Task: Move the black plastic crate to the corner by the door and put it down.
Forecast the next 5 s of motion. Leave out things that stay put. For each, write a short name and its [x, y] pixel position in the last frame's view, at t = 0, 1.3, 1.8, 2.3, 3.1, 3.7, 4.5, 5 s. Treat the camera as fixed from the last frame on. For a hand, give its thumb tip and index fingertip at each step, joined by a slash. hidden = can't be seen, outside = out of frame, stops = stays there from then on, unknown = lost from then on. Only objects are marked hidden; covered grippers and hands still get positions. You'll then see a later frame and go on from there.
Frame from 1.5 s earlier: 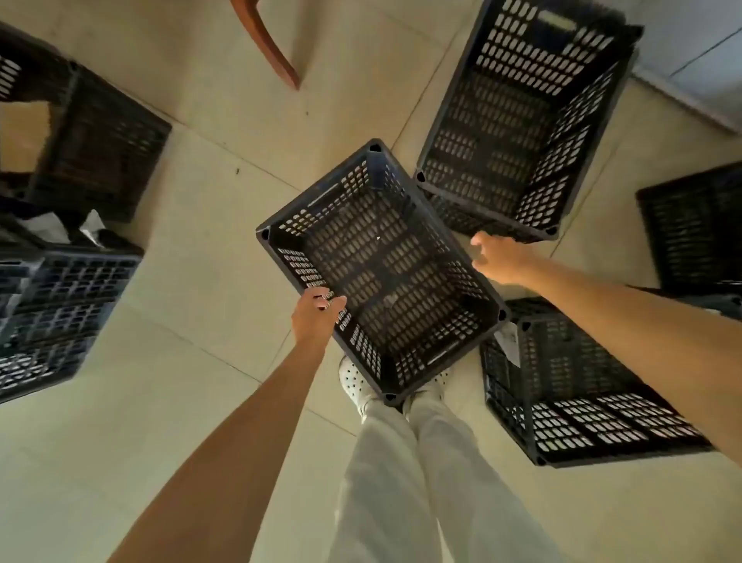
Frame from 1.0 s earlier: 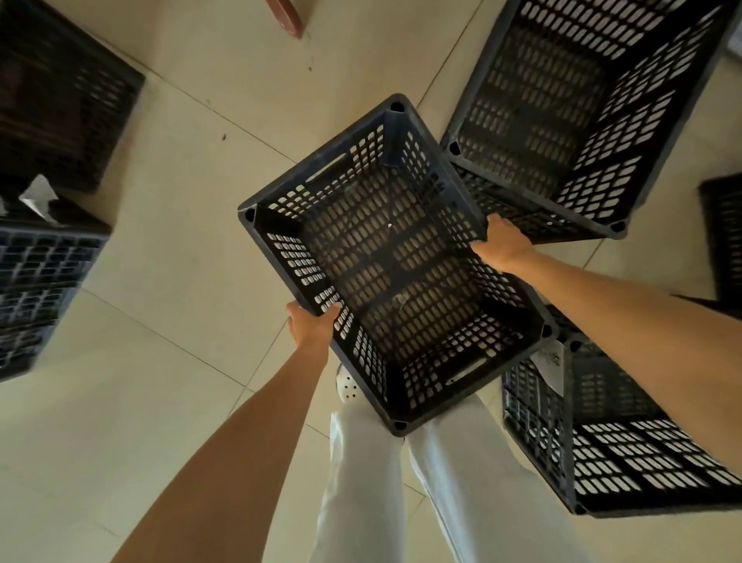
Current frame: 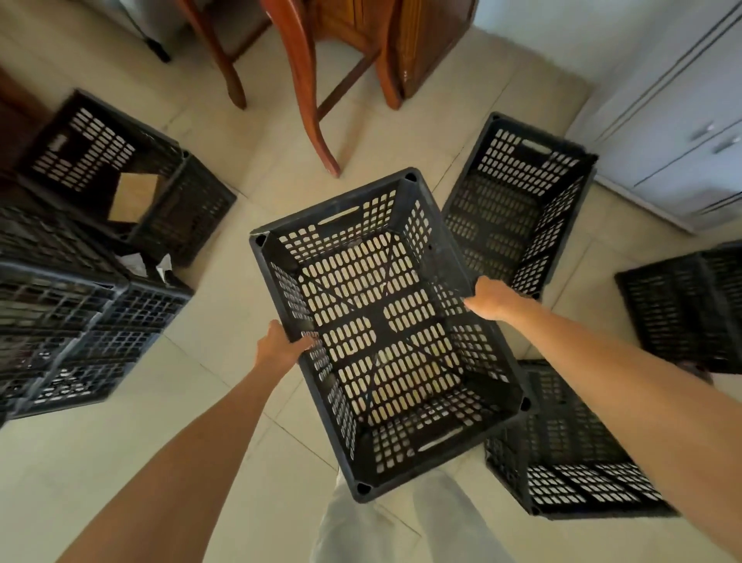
black plastic crate: [388, 331] outside outside outside outside outside outside outside
left hand: [312, 336]/[287, 332] outside outside outside outside outside outside outside
right hand: [466, 299]/[480, 290] outside outside unknown

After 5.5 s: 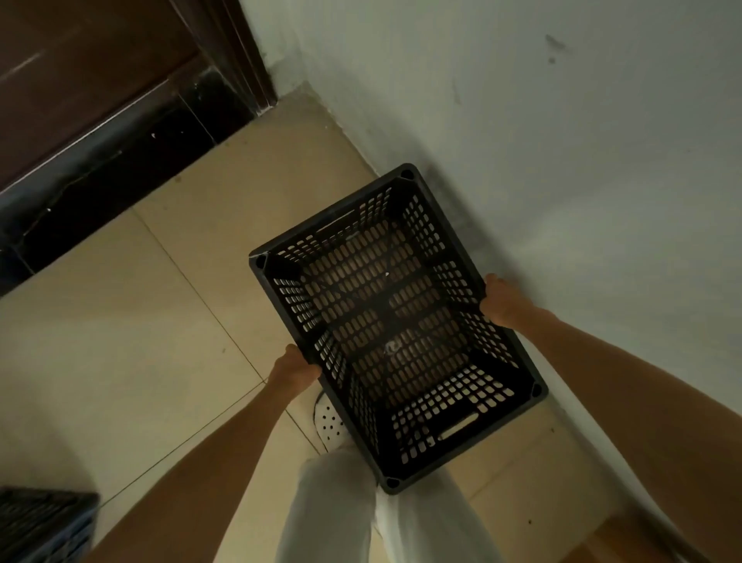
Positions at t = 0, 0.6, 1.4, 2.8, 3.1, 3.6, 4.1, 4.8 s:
right hand: [484, 299]/[485, 288] [456, 288]/[452, 267] unknown

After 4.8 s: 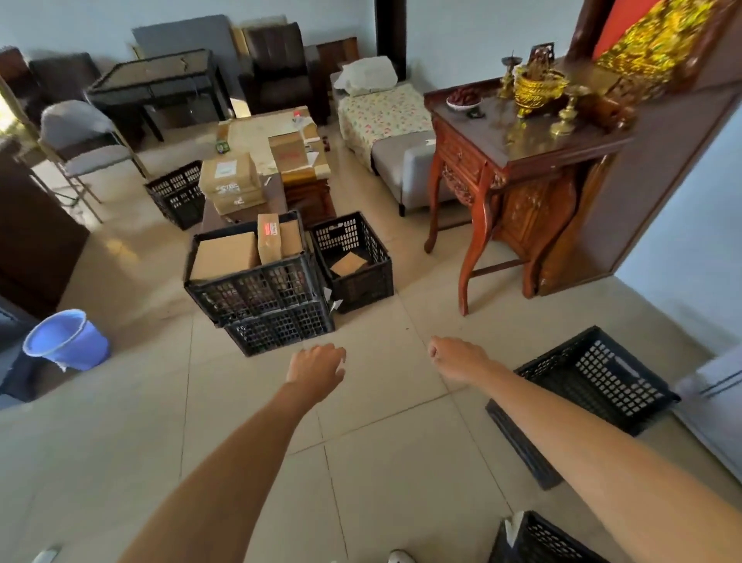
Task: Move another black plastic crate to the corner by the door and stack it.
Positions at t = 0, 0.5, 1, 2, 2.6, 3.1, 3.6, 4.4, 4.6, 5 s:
black plastic crate with notched rim: [586, 395] [586, 395] [586, 395] [586, 395] [562, 405] [572, 398] [616, 389] [641, 459] [602, 501] outside
left hand: [344, 365]/[344, 356] [447, 291]/[449, 285] [539, 302]/[545, 304] [572, 330]/[571, 332] [556, 361]/[546, 351] [588, 335]/[572, 329] [651, 307]/[637, 303] outside/[741, 360] outside/[738, 415] outside
right hand: [435, 353]/[433, 357] [552, 325]/[550, 332] [631, 391]/[632, 396] [637, 407]/[640, 411] [621, 427]/[632, 446] [647, 427]/[653, 447] [729, 433]/[713, 442] [723, 552]/[681, 545] outside outside

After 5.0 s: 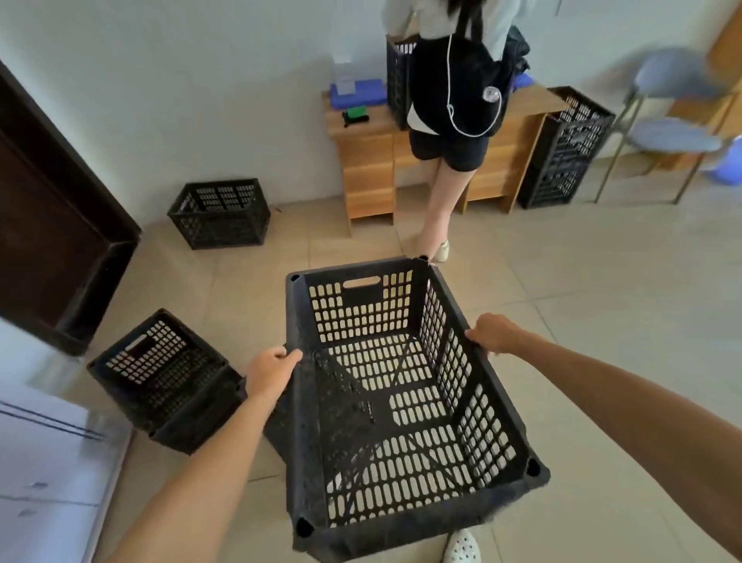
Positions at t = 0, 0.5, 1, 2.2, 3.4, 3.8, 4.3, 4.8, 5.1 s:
black plastic crate with notched rim: [403, 400] [430, 319] [390, 238] [253, 150] [182, 132] [187, 144] [196, 151] [192, 158] [191, 158]
left hand: [301, 353]/[292, 373] [350, 275]/[344, 285] [324, 206]/[322, 213] [196, 135]/[197, 140] [145, 137]/[144, 141] [159, 153]/[161, 159] [172, 159]/[179, 170] [174, 169]/[175, 176] [176, 169]/[175, 176]
right hand: [467, 331]/[481, 346] [487, 261]/[499, 276] [434, 194]/[440, 202] [270, 118]/[275, 120] [192, 108]/[198, 111] [198, 121]/[202, 123] [198, 132]/[204, 135] [201, 138]/[204, 141] [200, 139]/[203, 141]

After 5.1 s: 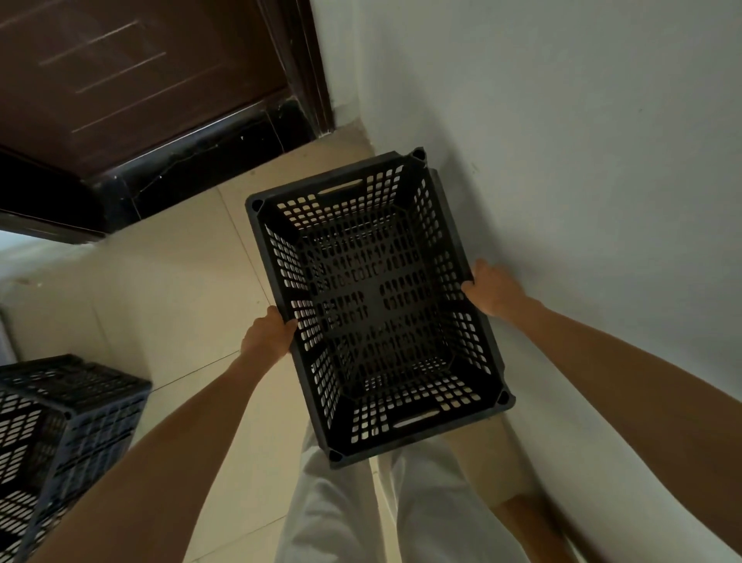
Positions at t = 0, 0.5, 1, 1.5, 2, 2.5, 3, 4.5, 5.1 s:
left hand: [292, 320]/[276, 324] [298, 318]/[285, 318] [302, 325]/[290, 323] [316, 341]/[301, 332] [388, 466]/[391, 425] [382, 461]/[390, 429] [288, 358]/[309, 330] [332, 202]/[343, 148] [376, 227]/[416, 204]
right hand: [467, 282]/[476, 276] [477, 284]/[485, 280] [477, 282]/[485, 279] [463, 347]/[473, 318] [412, 414]/[413, 397] [407, 410]/[410, 387] [343, 385]/[356, 359] [333, 197]/[356, 150] [451, 280]/[483, 261]

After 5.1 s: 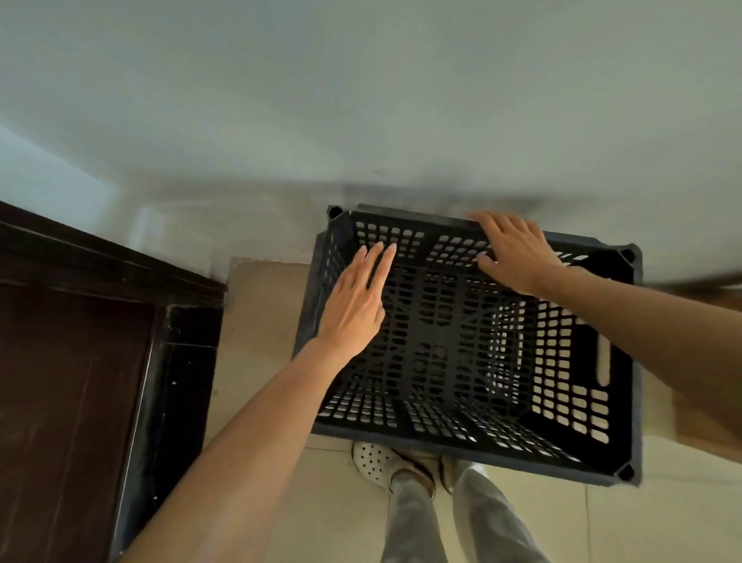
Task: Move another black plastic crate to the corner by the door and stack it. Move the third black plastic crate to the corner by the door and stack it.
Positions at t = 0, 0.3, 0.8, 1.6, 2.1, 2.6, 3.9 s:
left hand: [379, 299]/[385, 245] [445, 264]/[458, 206] [443, 280]/[457, 203] [411, 304]/[389, 267] outside outside unknown
right hand: [477, 254]/[474, 213] [493, 262]/[491, 212] [495, 265]/[485, 211] [492, 277]/[459, 247] outside/[297, 520] outside unknown

